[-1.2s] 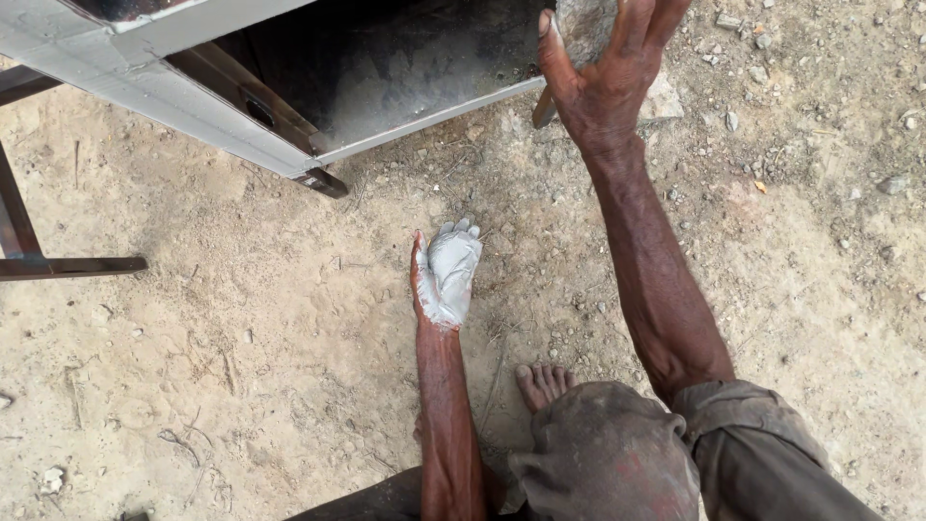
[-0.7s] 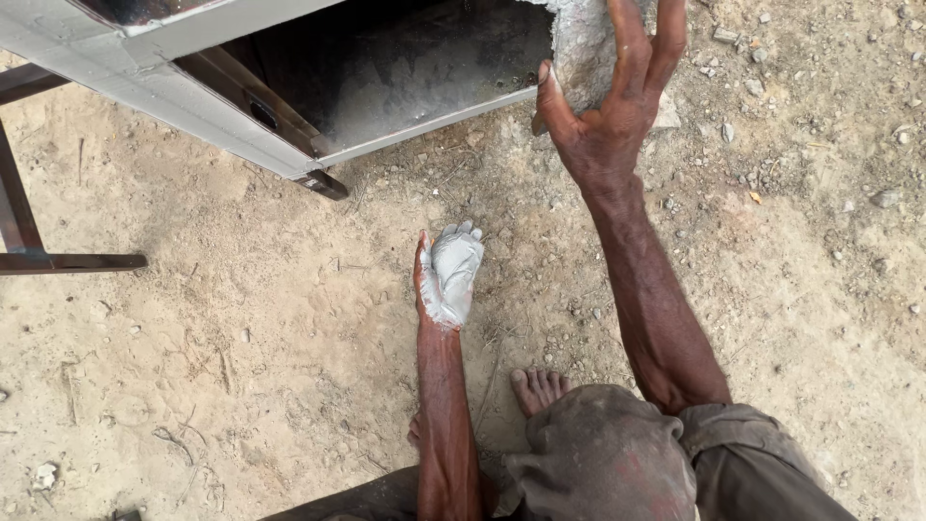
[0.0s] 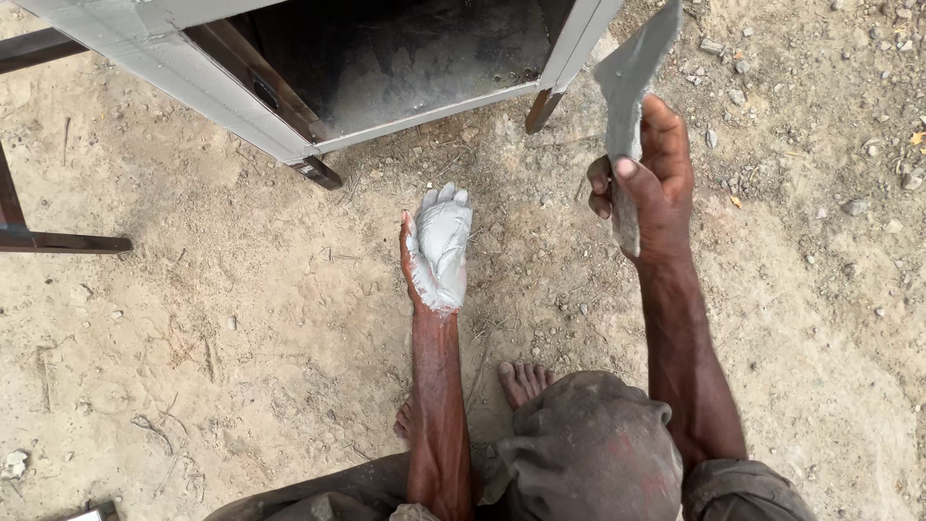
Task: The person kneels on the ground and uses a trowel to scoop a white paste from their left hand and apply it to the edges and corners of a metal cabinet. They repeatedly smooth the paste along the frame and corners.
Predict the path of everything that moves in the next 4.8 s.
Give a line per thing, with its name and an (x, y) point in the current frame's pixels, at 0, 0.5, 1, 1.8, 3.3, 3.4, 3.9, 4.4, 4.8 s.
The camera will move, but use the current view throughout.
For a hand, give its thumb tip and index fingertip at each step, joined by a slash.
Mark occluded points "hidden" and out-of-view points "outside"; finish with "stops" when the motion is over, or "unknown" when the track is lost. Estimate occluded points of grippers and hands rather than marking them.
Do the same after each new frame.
paste-coated metal trowel: (625, 110) (491, 265) (572, 145) (645, 137) (402, 233) (402, 233) (390, 215) (296, 225) (230, 341)
left hand: (403, 217)/(435, 190) (407, 219)/(452, 175) (390, 217)/(431, 187) (409, 210)/(464, 172) (229, 331)/(244, 328) (219, 317)/(249, 316) (148, 252)/(217, 211) (160, 227)/(256, 200) (215, 242)/(288, 247)
right hand: (621, 171)/(640, 111) (525, 315)/(512, 259) (573, 207)/(584, 137) (644, 210)/(626, 138) (433, 232)/(404, 222) (430, 231)/(402, 218) (398, 219)/(388, 208) (296, 237)/(295, 211) (277, 329)/(232, 330)

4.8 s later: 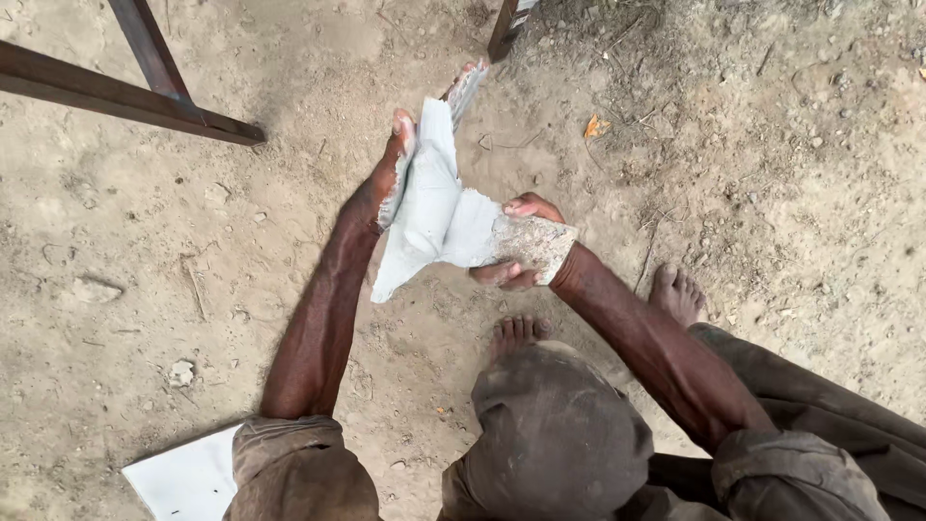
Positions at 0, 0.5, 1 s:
paste-coated metal trowel: (457, 224) (474, 219) (460, 171)
left hand: (397, 119)/(448, 131) (337, 56)/(438, 37) (393, 128)/(467, 114)
right hand: (514, 208)/(455, 213) (536, 213)/(472, 231) (485, 239)/(470, 164)

